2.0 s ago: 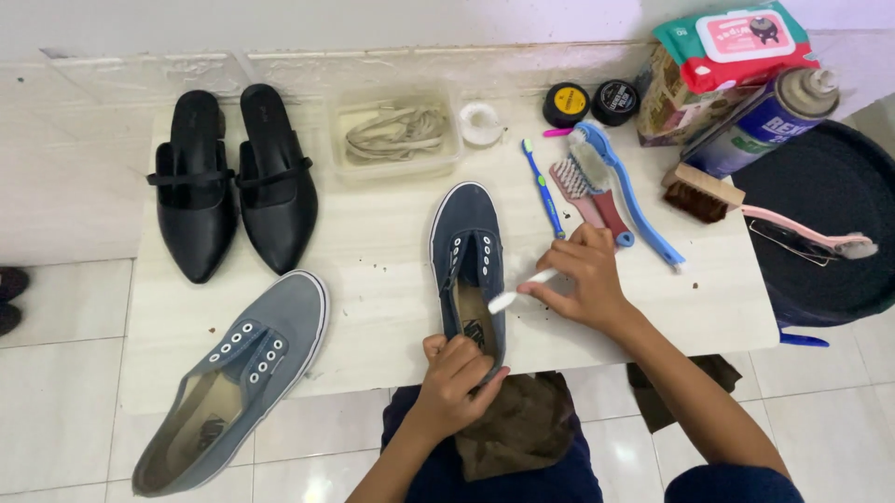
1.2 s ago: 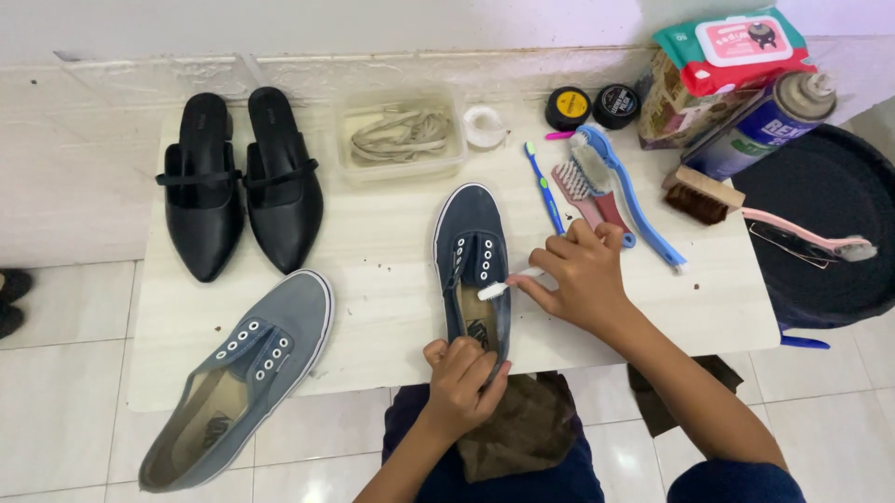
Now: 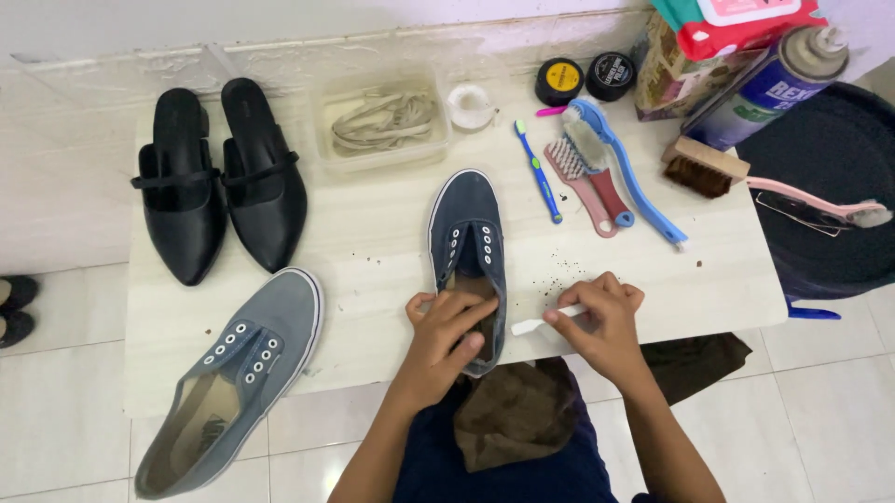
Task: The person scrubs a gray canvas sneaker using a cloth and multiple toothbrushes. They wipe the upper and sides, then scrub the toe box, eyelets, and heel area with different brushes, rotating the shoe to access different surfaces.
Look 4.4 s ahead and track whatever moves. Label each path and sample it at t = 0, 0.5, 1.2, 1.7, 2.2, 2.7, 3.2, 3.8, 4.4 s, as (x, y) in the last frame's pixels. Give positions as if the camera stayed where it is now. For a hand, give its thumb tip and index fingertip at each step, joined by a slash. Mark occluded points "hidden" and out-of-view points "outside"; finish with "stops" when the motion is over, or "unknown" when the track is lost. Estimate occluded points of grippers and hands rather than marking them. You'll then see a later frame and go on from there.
dark blue-gray canvas sneaker: (468, 264) (467, 262) (469, 279) (458, 278) (451, 280) (448, 287) (437, 281) (431, 283) (429, 277)
white toothbrush: (557, 316) (538, 312) (525, 332) (516, 349) (511, 358) (598, 249) hidden hidden (504, 338)
small clear plastic cup: (470, 105) (470, 105) (470, 105) (470, 105) (470, 105) (470, 105) (468, 109) (476, 139) (476, 141)
left hand: (491, 345)/(499, 303) (508, 361)/(486, 349) (487, 383)/(491, 361) (495, 379)/(491, 362) (490, 382)/(485, 361) (485, 386)/(480, 369) (474, 376)/(466, 362) (466, 376)/(455, 377) (442, 341)/(440, 385)
right hand: (540, 312)/(559, 316) (525, 321)/(542, 310) (525, 321)/(534, 328) (530, 321)/(543, 349) (525, 332)/(538, 358) (563, 219)/(574, 235) (525, 98)/(511, 118) (531, 112)/(518, 135) (503, 304)/(535, 314)

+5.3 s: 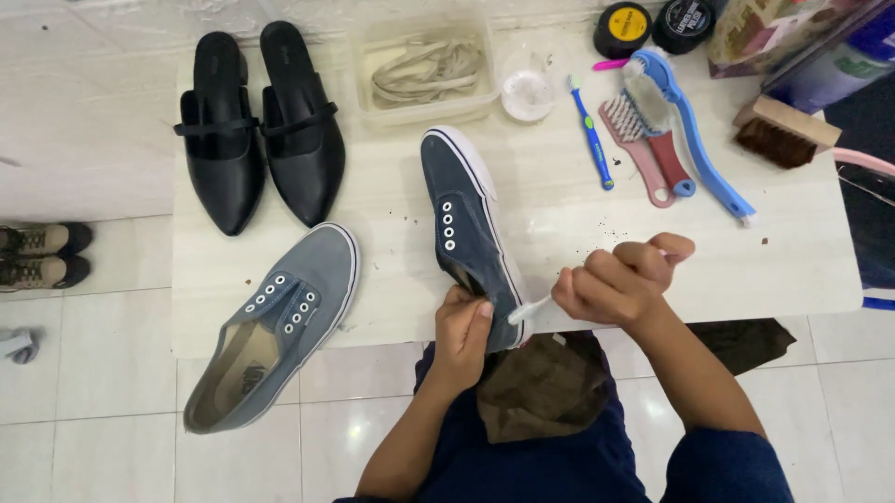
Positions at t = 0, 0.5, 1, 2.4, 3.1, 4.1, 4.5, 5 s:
dark blue-gray canvas sneaker: (470, 235) (468, 237) (466, 241) (484, 277) (488, 288) (490, 269) (491, 274) (487, 277)
white toothbrush: (551, 298) (532, 327) (522, 341) (611, 320) (681, 247) (655, 283) (616, 329) (601, 336)
left hand: (483, 301)/(478, 344) (482, 300)/(476, 344) (481, 299)/(475, 344) (523, 321)/(534, 329) (515, 327)/(525, 337) (522, 296)/(522, 324) (523, 303)/(521, 331) (527, 309)/(517, 342)
right hand: (552, 286)/(575, 301) (542, 289)/(569, 315) (531, 310)/(551, 322) (612, 298)/(654, 320) (698, 189)/(710, 231) (677, 224)/(691, 250) (642, 286)/(667, 311) (632, 287)/(651, 310)

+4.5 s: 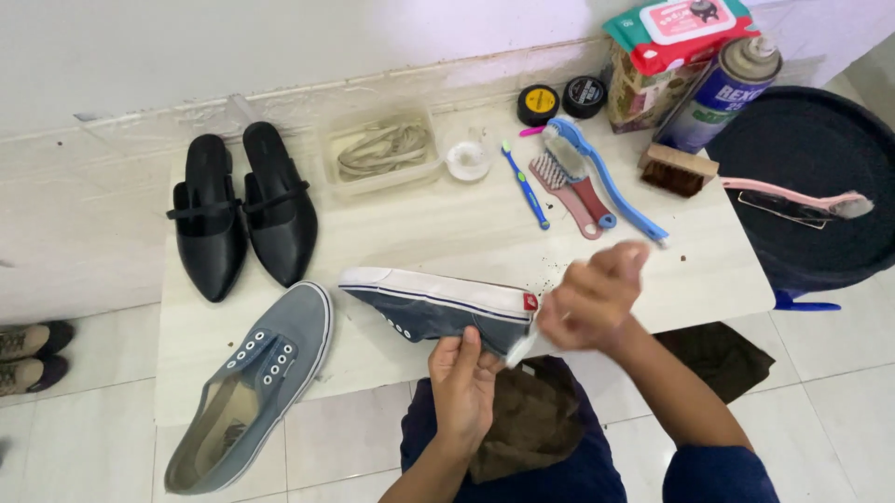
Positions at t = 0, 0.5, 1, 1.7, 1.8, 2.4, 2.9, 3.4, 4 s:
dark blue-gray canvas sneaker: (441, 306) (439, 310) (439, 309) (461, 304) (460, 304) (456, 298) (455, 302) stops
white toothbrush: (538, 333) (527, 340) (522, 351) (542, 338) (541, 342) (508, 383) (508, 381) (515, 364) (524, 357)
left hand: (471, 328)/(473, 353) (477, 334)/(472, 365) (494, 340)/(479, 374) (506, 353)/(487, 378) (505, 355)/(496, 375) (495, 359)/(489, 377) (494, 357)/(491, 379) (491, 354)/(485, 384) (491, 354)/(475, 387)
right hand: (550, 293)/(577, 312) (544, 295)/(564, 313) (535, 310)/(556, 325) (543, 302)/(567, 322) (537, 308)/(563, 327) (512, 345)/(533, 357) (504, 340)/(527, 354) (506, 327)/(532, 340) (522, 324)/(545, 337)

